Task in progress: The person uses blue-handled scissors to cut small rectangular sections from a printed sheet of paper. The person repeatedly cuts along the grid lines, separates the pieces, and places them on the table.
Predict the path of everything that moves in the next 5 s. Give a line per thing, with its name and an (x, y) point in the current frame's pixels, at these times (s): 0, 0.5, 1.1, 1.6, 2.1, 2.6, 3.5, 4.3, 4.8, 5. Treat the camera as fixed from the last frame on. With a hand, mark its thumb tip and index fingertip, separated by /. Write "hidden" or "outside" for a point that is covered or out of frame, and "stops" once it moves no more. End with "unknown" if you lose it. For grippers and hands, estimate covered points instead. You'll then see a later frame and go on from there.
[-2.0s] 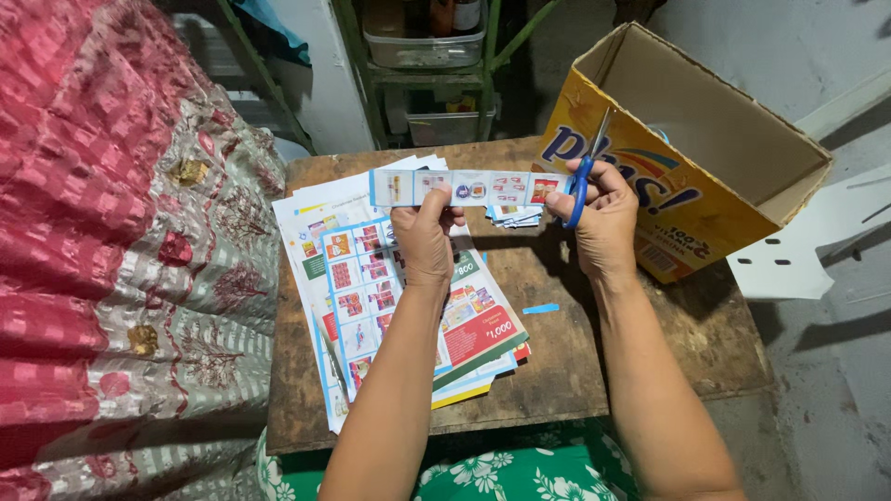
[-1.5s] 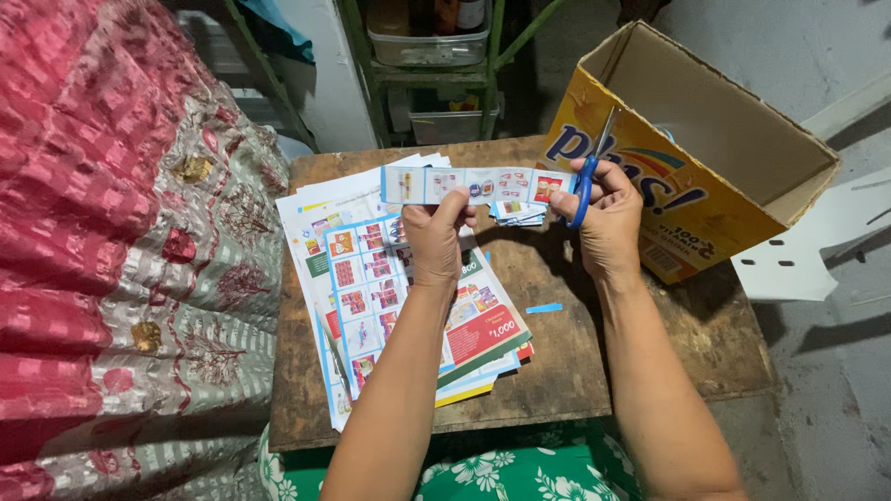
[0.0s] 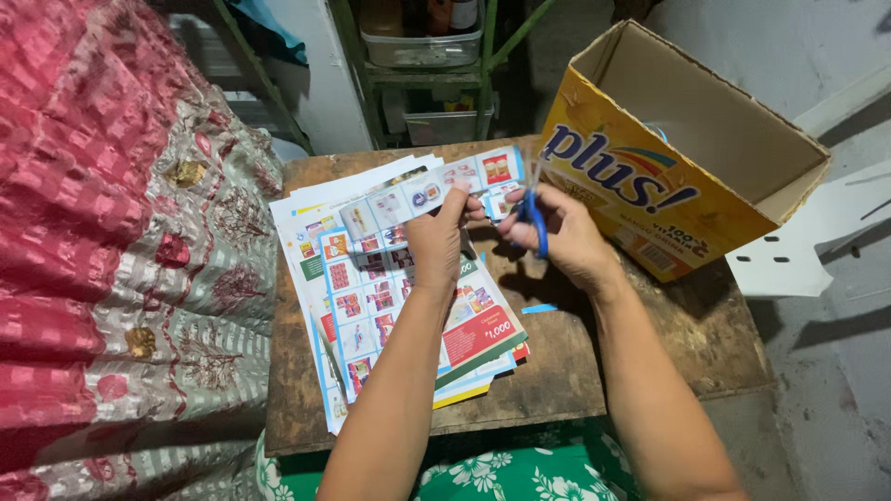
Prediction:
blue-handled scissors: (532, 205) (500, 228) (502, 225) (502, 226) (503, 222) (506, 217) (509, 217) (497, 225) stops
printed paper strip: (432, 192) (438, 197) (443, 199) (443, 199) (442, 198) (449, 197) (452, 196) (439, 189) (449, 194) (450, 194)
left hand: (462, 184)/(467, 189) (469, 186)/(469, 189) (475, 190)/(479, 196) (476, 190)/(480, 196) (476, 190)/(480, 198) (481, 192)/(484, 200) (445, 191)/(453, 204) (452, 184)/(462, 191) (463, 191)/(471, 198) (465, 189)/(473, 197)
right hand: (509, 233)/(508, 200) (488, 261)/(480, 228) (488, 255)/(482, 226) (488, 256)/(483, 226) (489, 255)/(485, 226) (493, 249)/(489, 226) (497, 239)/(499, 230) (487, 256)/(484, 236) (486, 255)/(480, 230) (486, 254)/(480, 229)

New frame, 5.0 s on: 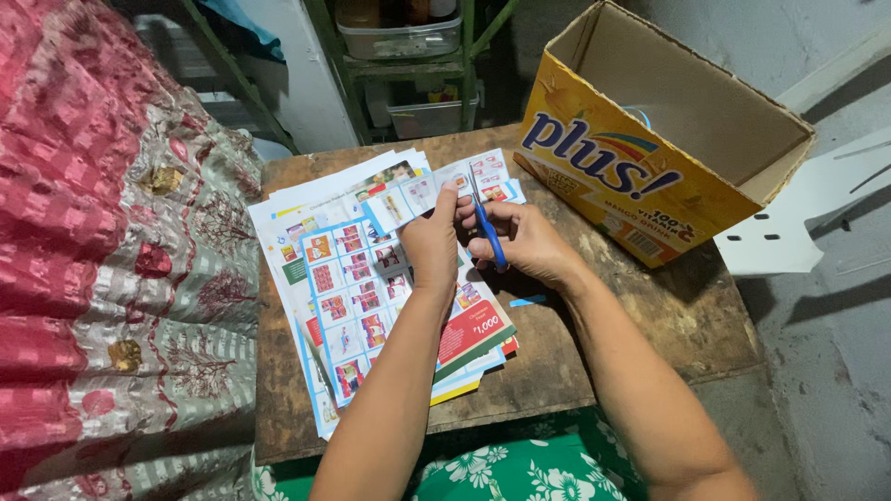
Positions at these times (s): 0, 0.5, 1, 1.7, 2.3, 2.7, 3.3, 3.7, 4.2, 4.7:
blue-handled scissors: (482, 217) (484, 215) (489, 209) (497, 207) (484, 215) (485, 213) (489, 211) (492, 209) (497, 210) (483, 214)
printed paper strip: (433, 189) (435, 189) (444, 189) (437, 184) (451, 179) (453, 180) (460, 183) (464, 183) (449, 181) (463, 173)
left hand: (448, 184)/(457, 192) (451, 182)/(462, 200) (460, 186)/(467, 202) (429, 179)/(431, 186) (445, 179)/(443, 182) (446, 178)/(444, 182) (454, 181)/(452, 187) (455, 182)/(451, 188) (433, 184)/(436, 185) (449, 177)/(451, 177)
right hand: (471, 249)/(465, 223) (474, 246)/(473, 229) (477, 236)/(473, 222) (483, 230)/(486, 221) (473, 245)/(471, 228) (475, 244)/(468, 220) (477, 239)/(472, 223) (480, 234)/(477, 224) (483, 231)/(486, 224) (474, 246)/(473, 232)

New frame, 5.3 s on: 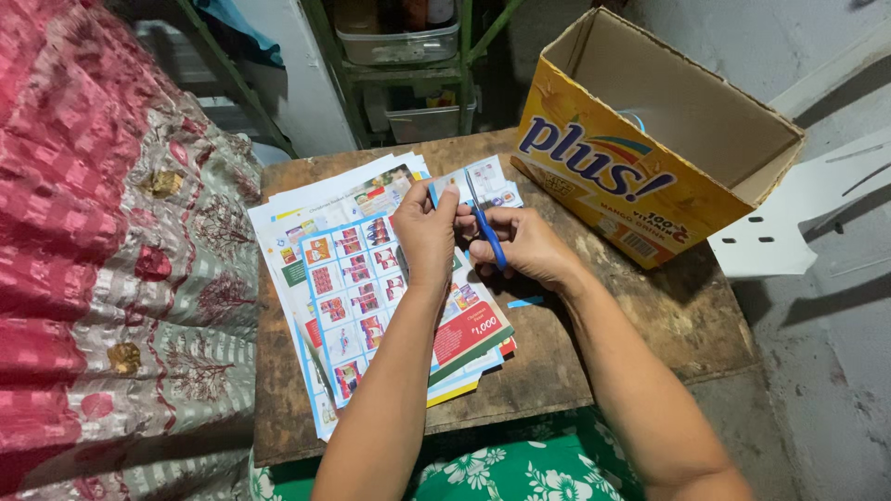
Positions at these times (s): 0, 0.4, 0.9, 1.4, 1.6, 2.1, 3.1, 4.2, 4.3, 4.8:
blue-handled scissors: (480, 218) (481, 217) (491, 217) (501, 215) (521, 201) (514, 205) (454, 237) (488, 264) (486, 260) (477, 241)
printed paper strip: (462, 182) (464, 182) (473, 187) (464, 195) (474, 194) (483, 203) (483, 203) hidden hidden hidden
blue-bordered printed grid sheet: (355, 310) (355, 310) (355, 310) (355, 310) (355, 310) (355, 310) (406, 301) (449, 168) (468, 192) (404, 120)
left hand: (451, 183)/(453, 183) (453, 184)/(455, 186) (461, 189)/(462, 188) (454, 198)/(446, 185) (465, 195)/(457, 184) (441, 199)/(435, 172) (423, 225)/(397, 215) (445, 209)/(455, 185) (453, 221)/(463, 197) (405, 173)/(407, 166)
right hand: (470, 249)/(464, 231) (472, 250)/(476, 239) (476, 239)/(475, 229) (484, 237)/(490, 231) (499, 222)/(511, 215) (495, 226)/(501, 210) (437, 275)/(439, 242) (453, 268)/(444, 234) (455, 255)/(448, 227) (456, 243)/(455, 218)

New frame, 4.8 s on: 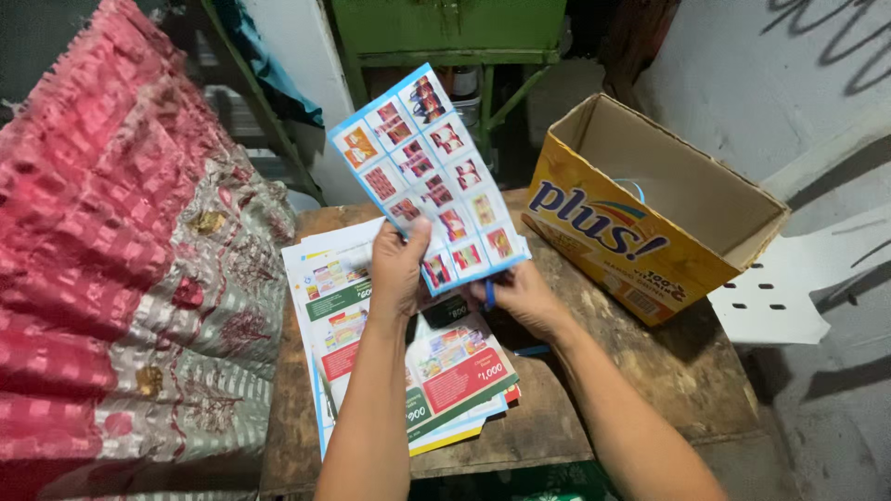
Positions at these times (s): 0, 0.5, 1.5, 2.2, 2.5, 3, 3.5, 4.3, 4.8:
blue-handled scissors: (489, 289) (492, 215) (466, 260) (468, 263) (469, 259) (475, 254) (479, 251) (493, 249) (502, 248)
blue-bordered printed grid sheet: (430, 181) (402, 132) (410, 144) (411, 149) (409, 149) (431, 155) (433, 151) (457, 159) (469, 162)
left hand: (427, 225)/(429, 219) (396, 183)/(393, 181) (402, 185)/(395, 192) (403, 190)/(397, 197) (401, 189)/(391, 210) (414, 192)/(409, 187) (420, 190)/(416, 205) (442, 196)/(438, 193) (453, 200)/(451, 198)
right hand: (469, 290)/(469, 267) (492, 227)/(474, 220) (465, 298)/(453, 272) (464, 296)/(455, 270) (464, 296)/(457, 271) (469, 286)/(465, 262) (469, 277)/(467, 257) (478, 268)/(475, 241) (486, 253)/(482, 236)

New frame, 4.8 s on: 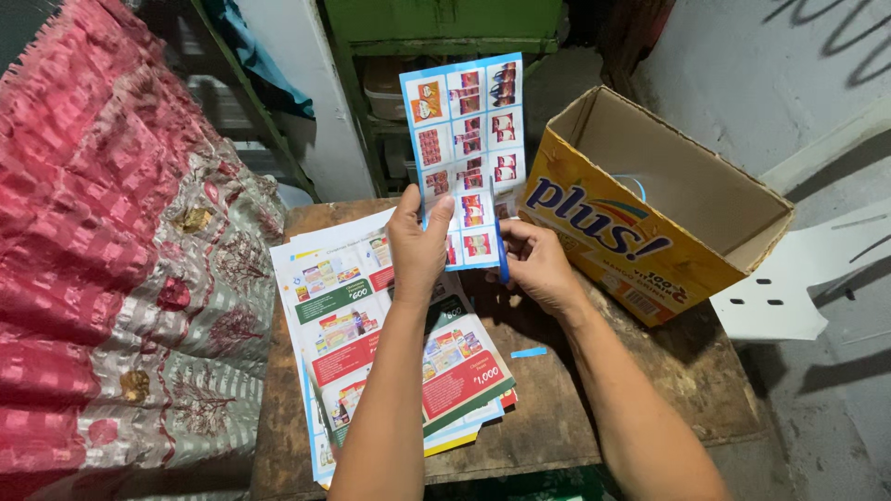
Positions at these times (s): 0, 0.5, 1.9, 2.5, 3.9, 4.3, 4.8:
blue-bordered printed grid sheet: (466, 159) (476, 165) (441, 220) (451, 223) (460, 241) (463, 243) (451, 273)
left hand: (450, 198)/(447, 196) (459, 202)/(456, 198) (434, 198)/(429, 181) (443, 202)/(426, 179) (465, 217)/(452, 190) (470, 221)/(458, 191) (439, 197)/(418, 174)
right hand: (485, 253)/(481, 236) (492, 249)/(487, 230) (474, 276)/(467, 249) (475, 269)/(468, 242) (485, 253)/(481, 230) (491, 253)/(486, 232) (477, 265)/(472, 241)

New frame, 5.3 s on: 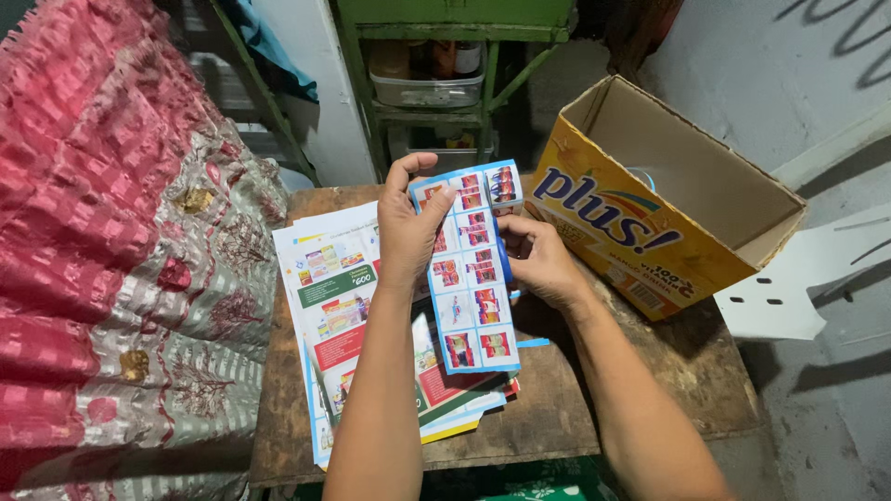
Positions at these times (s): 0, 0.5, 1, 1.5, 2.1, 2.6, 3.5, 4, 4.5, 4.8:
blue-handled scissors: (500, 244) (498, 235) (495, 232) (518, 213) (519, 207) (513, 212) (549, 190) (557, 184) (529, 203) (536, 201)
blue-bordered printed grid sheet: (466, 267) (463, 281) (459, 278) (388, 294) (376, 299) stops
printed paper strip with red pictures: hidden hidden (496, 258) (496, 258) (493, 246) (493, 244) (503, 235) (489, 226) (468, 250) (458, 238)
left hand: (453, 188)/(436, 160) (457, 198)/(444, 166) (455, 204)/(443, 172) (370, 222)/(365, 193) (474, 208)/(456, 184) (471, 209)/(450, 185) (483, 245)/(493, 184) (462, 236)/(464, 172) (461, 247)/(474, 187) (438, 221)/(437, 190)
right hand: (485, 260)/(478, 233) (484, 260)/(480, 234) (484, 260)/(480, 243) (503, 236)/(505, 216) (503, 231)/(502, 209) (496, 235)/(493, 214) (521, 216)/(533, 181) (527, 210)/(549, 176) (506, 233)/(514, 194) (515, 223)/(529, 191)

